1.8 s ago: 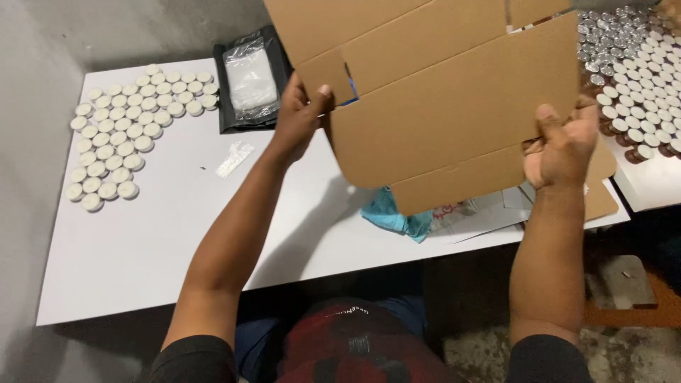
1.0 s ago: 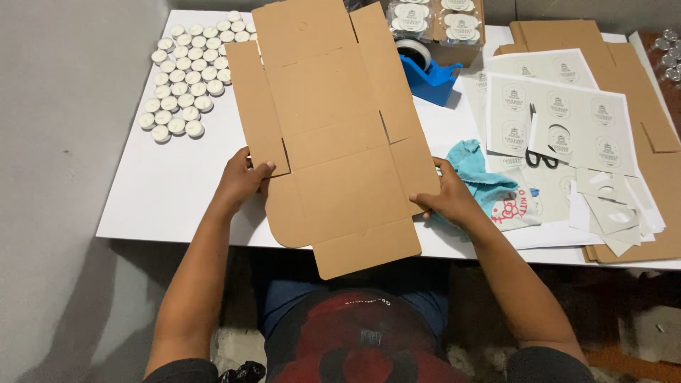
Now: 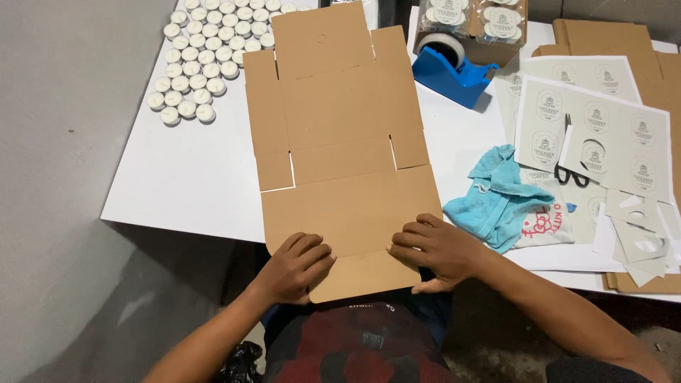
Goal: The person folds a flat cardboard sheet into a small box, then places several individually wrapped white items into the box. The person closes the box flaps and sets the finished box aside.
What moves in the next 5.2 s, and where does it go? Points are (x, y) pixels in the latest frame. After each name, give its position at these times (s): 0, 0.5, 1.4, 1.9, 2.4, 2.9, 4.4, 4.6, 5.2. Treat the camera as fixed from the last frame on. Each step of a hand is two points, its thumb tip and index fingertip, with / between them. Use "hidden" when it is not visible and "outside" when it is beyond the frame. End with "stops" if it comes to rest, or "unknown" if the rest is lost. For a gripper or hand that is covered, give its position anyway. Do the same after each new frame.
left hand: (327, 273)/(331, 261) (326, 254)/(328, 240) (326, 262)/(335, 229) (316, 253)/(330, 237) (320, 264)/(327, 221) (317, 259)/(327, 230) (317, 167)/(315, 152) (315, 170)/(316, 160) (304, 118)/(279, 81)
right hand: (409, 294)/(389, 251) (397, 238)/(380, 226) (397, 231)/(381, 219) (401, 261)/(388, 216) (387, 263)/(372, 226) (396, 269)/(379, 228) (387, 160)/(375, 136) (386, 167)/(379, 153) (361, 229)/(354, 176)

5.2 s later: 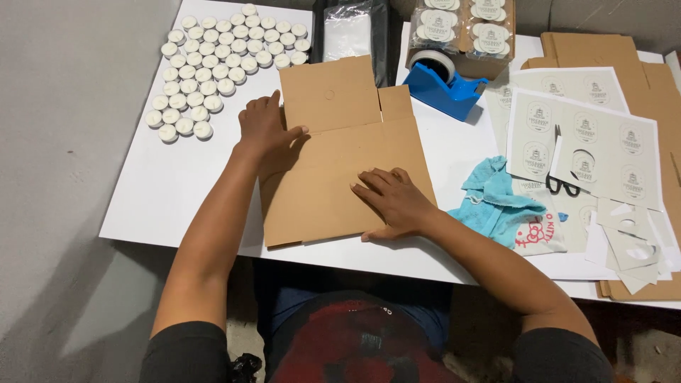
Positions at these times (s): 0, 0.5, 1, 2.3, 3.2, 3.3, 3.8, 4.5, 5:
brown cardboard box blank: (340, 163) (342, 167) (339, 177) (347, 208) (347, 207) (347, 207) (356, 208) (364, 210) (365, 204)
left hand: (301, 132)/(276, 96) (305, 136)/(276, 92) (282, 115)/(259, 83) (319, 168)/(294, 168) (322, 170)/(305, 138) (323, 170)/(306, 137) (338, 165)/(328, 133) (346, 155)/(335, 130) (284, 164)/(261, 135)
right hand: (359, 241)/(351, 188) (366, 217)/(352, 155) (373, 254)/(371, 257) (373, 317)/(351, 269) (397, 121)/(406, 84) (395, 121)/(404, 86) (432, 125)/(422, 115) (431, 163)/(429, 134) (441, 146)/(446, 101)

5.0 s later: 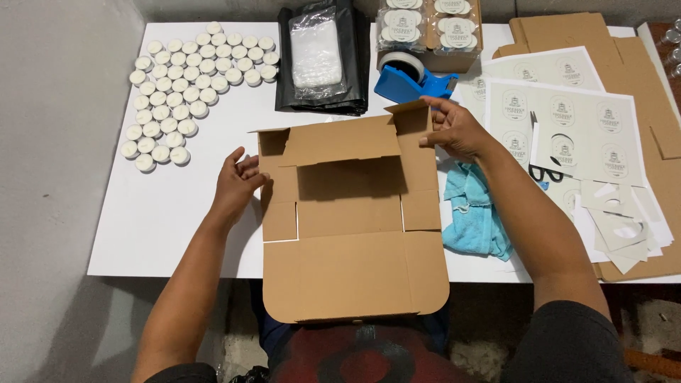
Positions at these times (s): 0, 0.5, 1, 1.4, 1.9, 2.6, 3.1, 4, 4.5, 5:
brown cardboard box blank: (351, 211) (353, 210) (354, 236) (354, 237) (351, 212) (341, 206) (339, 186) (339, 205) (347, 194) (348, 195)
left hand: (266, 179)/(239, 153) (282, 184)/(282, 168) (281, 222)/(280, 208) (280, 220)/(280, 207) (271, 183)/(268, 176) (267, 182)/(244, 159) (275, 194)/(248, 170) (248, 189)/(235, 183) (267, 215)/(262, 208) (269, 198)/(267, 181)
right hand: (420, 145)/(420, 100) (427, 168)/(421, 146) (431, 212)/(421, 194) (432, 213)/(421, 193) (424, 173)/(421, 155) (421, 293)/(402, 266) (418, 224)/(428, 229) (403, 246)/(389, 237) (413, 214)/(404, 198) (398, 209)/(405, 210)

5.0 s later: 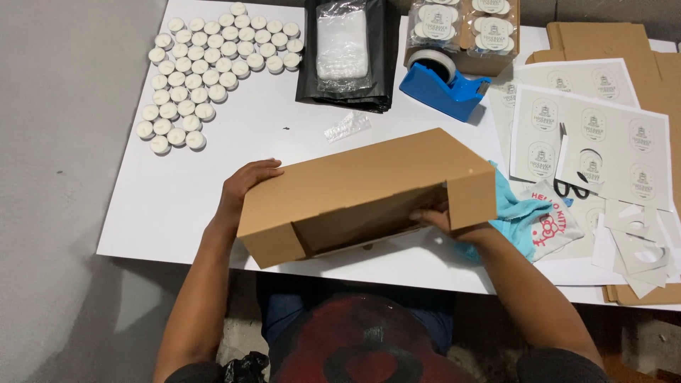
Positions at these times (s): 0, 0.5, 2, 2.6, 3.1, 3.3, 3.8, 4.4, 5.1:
brown cardboard box blank: (362, 194) (370, 164) (364, 171) (366, 171) (345, 183) (336, 189) (347, 205) (384, 193) (388, 191)
left hand: (282, 191)/(281, 173) (285, 179)/(279, 161) (285, 170)/(284, 169) (297, 185)/(294, 185) (261, 188)/(253, 176) (240, 213)/(231, 200) (245, 257)/(233, 241) (362, 312)/(332, 254) (263, 203)/(256, 197)
right hand: (411, 211)/(417, 213) (457, 106)/(461, 73) (432, 197)/(420, 175) (428, 182)/(427, 167) (432, 180)/(462, 144) (430, 207)/(467, 165) (448, 235)/(481, 189) (483, 210)/(473, 161) (518, 200)/(485, 156)

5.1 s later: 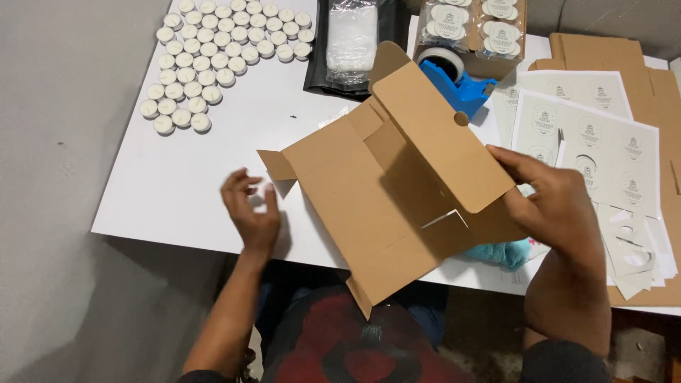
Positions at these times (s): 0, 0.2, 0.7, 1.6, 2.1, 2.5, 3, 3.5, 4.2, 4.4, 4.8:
brown cardboard box blank: (394, 181) (383, 178) (370, 180) (377, 173) (370, 173) (364, 179) (369, 183) stops
left hand: (267, 187)/(260, 180) (241, 151)/(251, 152) (296, 169)/(281, 149) (301, 167)/(288, 149) (295, 133)/(291, 135) (292, 145)/(292, 143) (298, 150)/(295, 147) (309, 147)/(310, 136) (332, 210)/(328, 149) (301, 256)/(318, 220) (325, 247)/(324, 240)
right hand: (521, 194)/(492, 151) (510, 141)/(502, 126) (456, 87)/(448, 76) (455, 58)/(457, 37) (448, 70)/(446, 65) (429, 85)/(450, 53) (447, 192)/(458, 173) (450, 169)/(446, 160) (430, 166)/(415, 161) (430, 168)/(415, 162) (431, 272)/(410, 253)

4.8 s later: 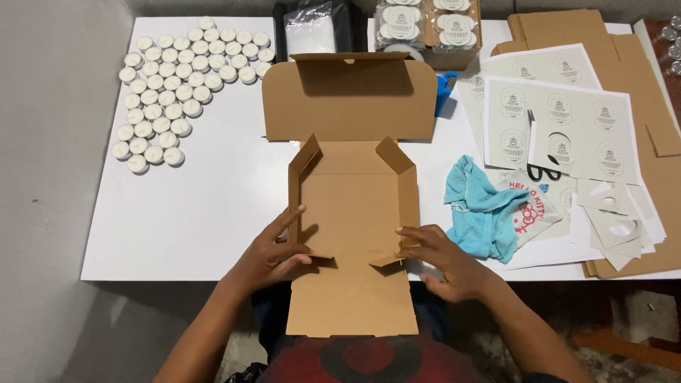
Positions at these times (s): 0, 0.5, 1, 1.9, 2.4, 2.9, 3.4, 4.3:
brown cardboard box blank: (351, 191) (353, 182) (352, 174) (355, 176) (354, 180) stops
left hand: (312, 261)/(310, 255) (310, 261)/(323, 252) (307, 254)/(316, 247) (336, 257)/(322, 221) (329, 267)/(324, 249) (336, 262)/(336, 254) stops
right hand: (419, 272)/(397, 255) (400, 262)/(386, 246) (402, 254)/(403, 230) (383, 265)/(388, 223) (392, 263)/(390, 251) (395, 263)/(388, 251) (399, 260)/(399, 257) (357, 266)/(359, 262)

